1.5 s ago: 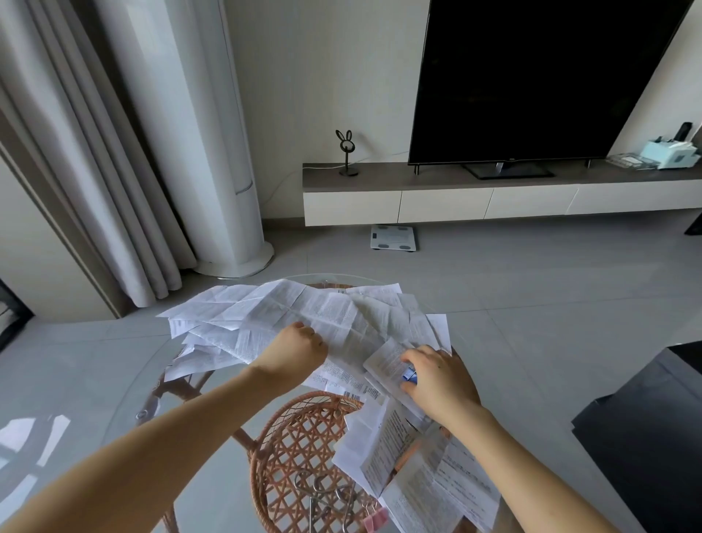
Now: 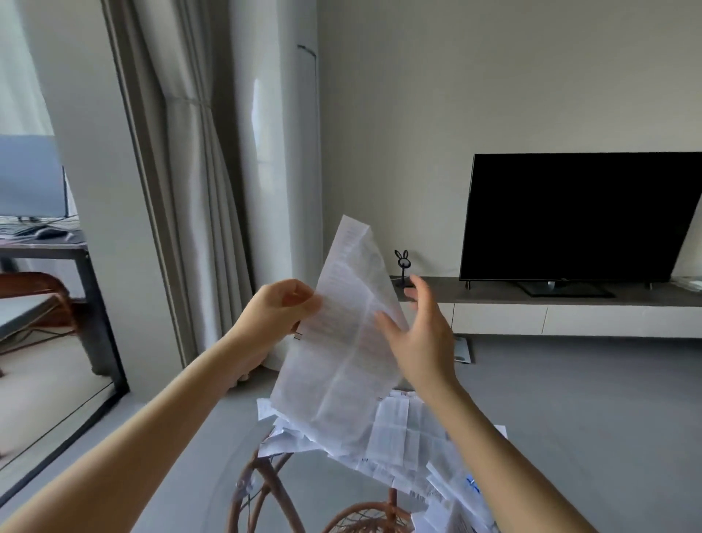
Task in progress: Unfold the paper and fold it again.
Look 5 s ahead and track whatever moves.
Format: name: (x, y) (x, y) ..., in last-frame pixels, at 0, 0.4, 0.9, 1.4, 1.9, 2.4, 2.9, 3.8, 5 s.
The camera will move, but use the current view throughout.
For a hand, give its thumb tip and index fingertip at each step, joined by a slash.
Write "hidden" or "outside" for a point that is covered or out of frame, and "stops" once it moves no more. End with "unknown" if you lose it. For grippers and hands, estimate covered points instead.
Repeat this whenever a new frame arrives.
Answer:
long printed paper leaflet: (340, 341) (327, 357) (319, 475) (281, 513) outside outside outside outside outside
left hand: (321, 299)/(318, 305) (284, 324)/(278, 337) outside outside outside outside (237, 526)/(253, 519) outside/(313, 526) outside/(313, 524)
right hand: (374, 309)/(409, 275) (377, 313)/(374, 314) (374, 372)/(376, 374) outside outside outside (361, 517)/(355, 510) (348, 513)/(351, 532) (353, 515)/(355, 530)

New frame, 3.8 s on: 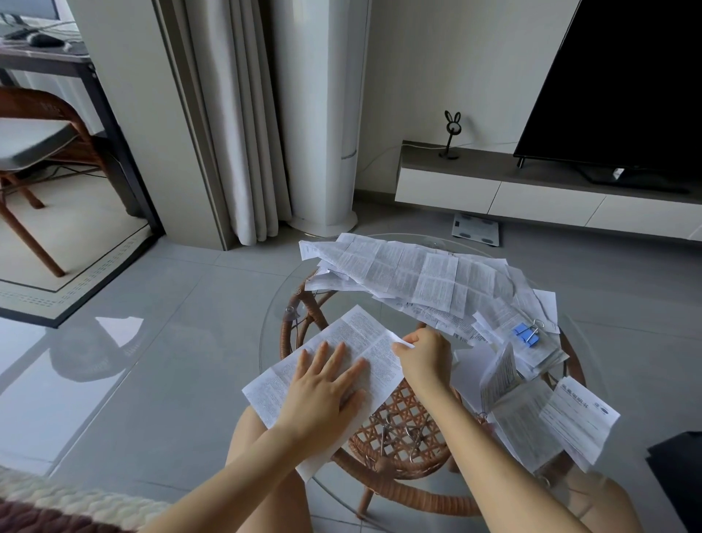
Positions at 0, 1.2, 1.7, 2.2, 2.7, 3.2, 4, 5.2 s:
long printed paper leaflet: (338, 368) (337, 370) (337, 365) (346, 366) (352, 365) (350, 366) (336, 376) (343, 370)
left hand: (363, 388)/(367, 349) (364, 382)/(368, 347) (367, 382)/(369, 346) (350, 388)/(354, 351) (355, 407)/(349, 364) (347, 418)/(335, 357) (298, 453)/(329, 431) (248, 378)/(287, 368)
right hand: (399, 344)/(405, 357) (401, 347)/(405, 357) (399, 339)/(407, 354) (409, 334)/(415, 346) (420, 330)/(419, 328) (326, 346)/(320, 325) (349, 334)/(355, 307) (347, 335)/(353, 307)

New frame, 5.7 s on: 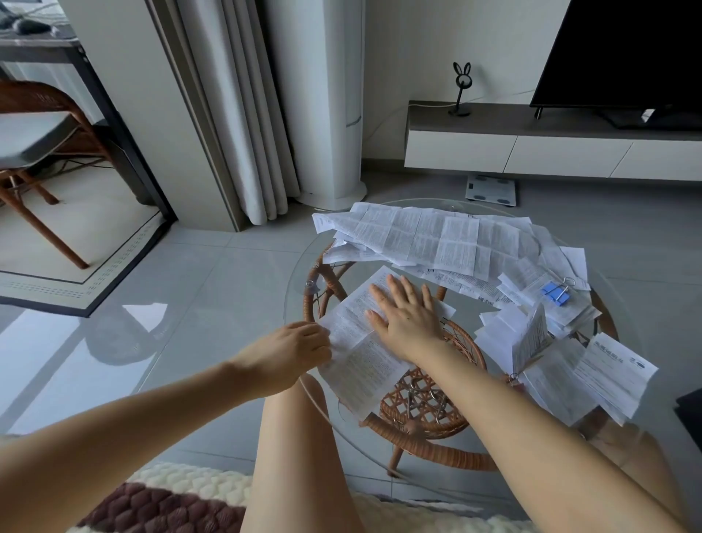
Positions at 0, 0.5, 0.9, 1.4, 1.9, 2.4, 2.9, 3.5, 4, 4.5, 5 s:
long printed paper leaflet: (371, 341) (403, 357) (414, 387) (425, 389) (414, 382) (424, 379) (422, 379) (418, 365) (421, 382) (417, 410) (421, 425)
left hand: (303, 352)/(318, 358) (375, 394)/(357, 402) (409, 402)/(385, 424) (367, 409)/(379, 407) (360, 375)/(367, 397) (423, 389)/(415, 367) (420, 388)/(413, 363) (420, 390)/(411, 364) (405, 407)/(417, 372) (408, 498)/(414, 441) (389, 452)/(393, 445)
right hand: (370, 307)/(374, 278) (449, 404)/(409, 397) (441, 442)/(415, 421) (459, 396)/(445, 385) (450, 362)/(458, 376) (453, 361)/(462, 376) (451, 356)/(462, 373) (429, 395)/(435, 353) (461, 441)/(438, 386) outside/(437, 449) (455, 477)/(466, 494)

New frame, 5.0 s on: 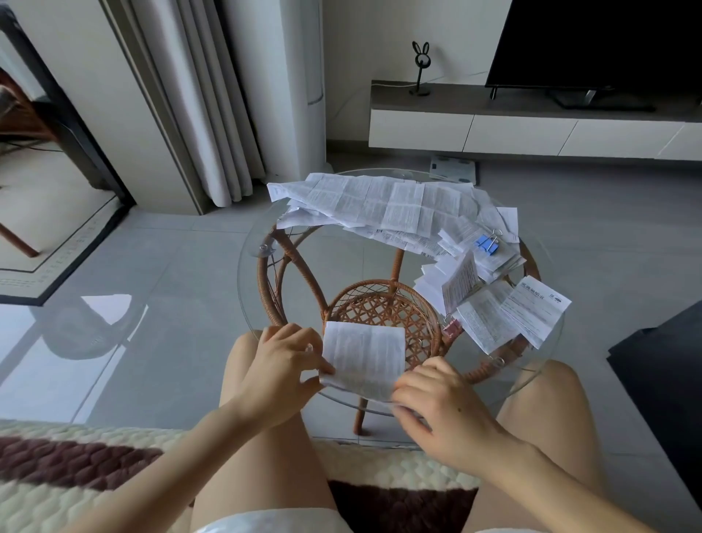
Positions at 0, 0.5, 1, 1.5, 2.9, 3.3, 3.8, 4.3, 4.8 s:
long printed paper leaflet: (363, 358) (362, 351) (362, 355) (372, 344) (486, 199) (498, 215) (503, 221) (483, 221) (483, 221)
blue binder clip: (487, 244) (487, 244) (487, 244) (487, 244) (497, 248) (504, 244) (503, 225) (489, 238) (489, 232)
left hand: (336, 386)/(338, 378) (324, 355)/(315, 365) (328, 358)/(335, 341) (354, 334)/(344, 314) (459, 227)/(456, 223) (467, 241)/(478, 244) (472, 255)/(474, 260) (401, 219)/(401, 223) (325, 225)/(341, 195)
right hand: (391, 397)/(400, 411) (383, 345)/(397, 352) (377, 352)/(390, 319) (386, 350)/(378, 319) (495, 239)/(501, 249) (497, 234)/(502, 246) (501, 220)/(505, 233) (482, 214)/(498, 236) (450, 211)/(458, 217)

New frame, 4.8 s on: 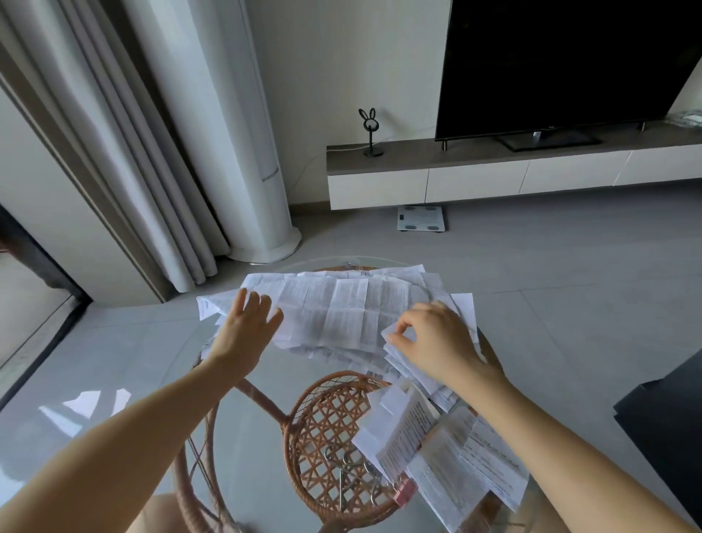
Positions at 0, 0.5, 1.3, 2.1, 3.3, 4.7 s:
long printed paper leaflet: (329, 308) (329, 308) (286, 273) (197, 308) (242, 406) (267, 495)
left hand: (255, 346)/(272, 307) (241, 348)/(268, 321) (158, 259)/(178, 253) outside (33, 304)/(49, 324) outside
right hand: (383, 328)/(396, 329) (353, 340)/(339, 319) (327, 293)/(315, 306) (252, 304)/(241, 321) (319, 381)/(342, 407) (302, 516)/outside

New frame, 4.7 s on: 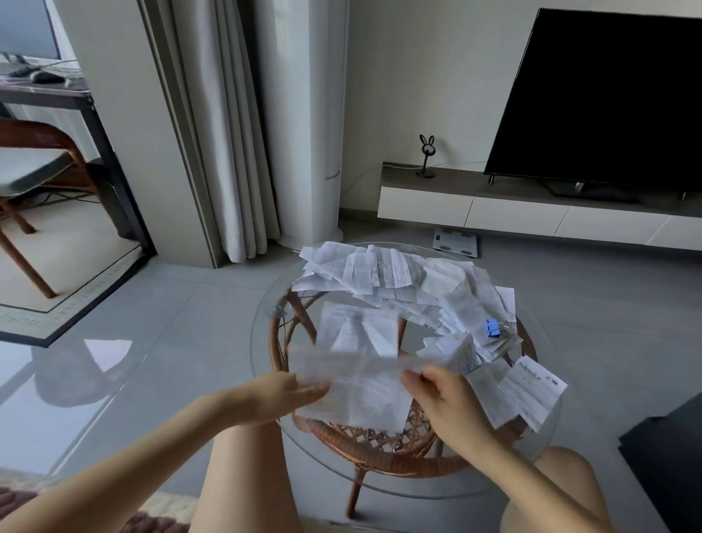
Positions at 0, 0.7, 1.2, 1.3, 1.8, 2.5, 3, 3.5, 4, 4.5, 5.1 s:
long printed paper leaflet: (358, 374) (353, 379) (358, 379) (358, 379) (353, 374) (352, 382) (349, 384) (349, 386) (349, 387) stops
left hand: (333, 415)/(318, 402) (325, 352)/(321, 332) (338, 387)/(351, 360) (360, 370)/(361, 345) (307, 353)/(305, 357) (366, 357)/(364, 333) (364, 367)/(357, 337) (368, 366)/(353, 338) (366, 370)/(352, 340) (364, 370)/(353, 338) (364, 374)/(353, 368)
right hand: (396, 376)/(404, 397) (392, 368)/(401, 377) (384, 367)/(399, 377) (383, 366)/(397, 376) (379, 363)/(399, 376) (381, 371)/(398, 376) (372, 369)/(397, 376) (378, 364)/(396, 376) (377, 362)/(391, 374) (379, 333)/(385, 341) (375, 336)/(390, 336)

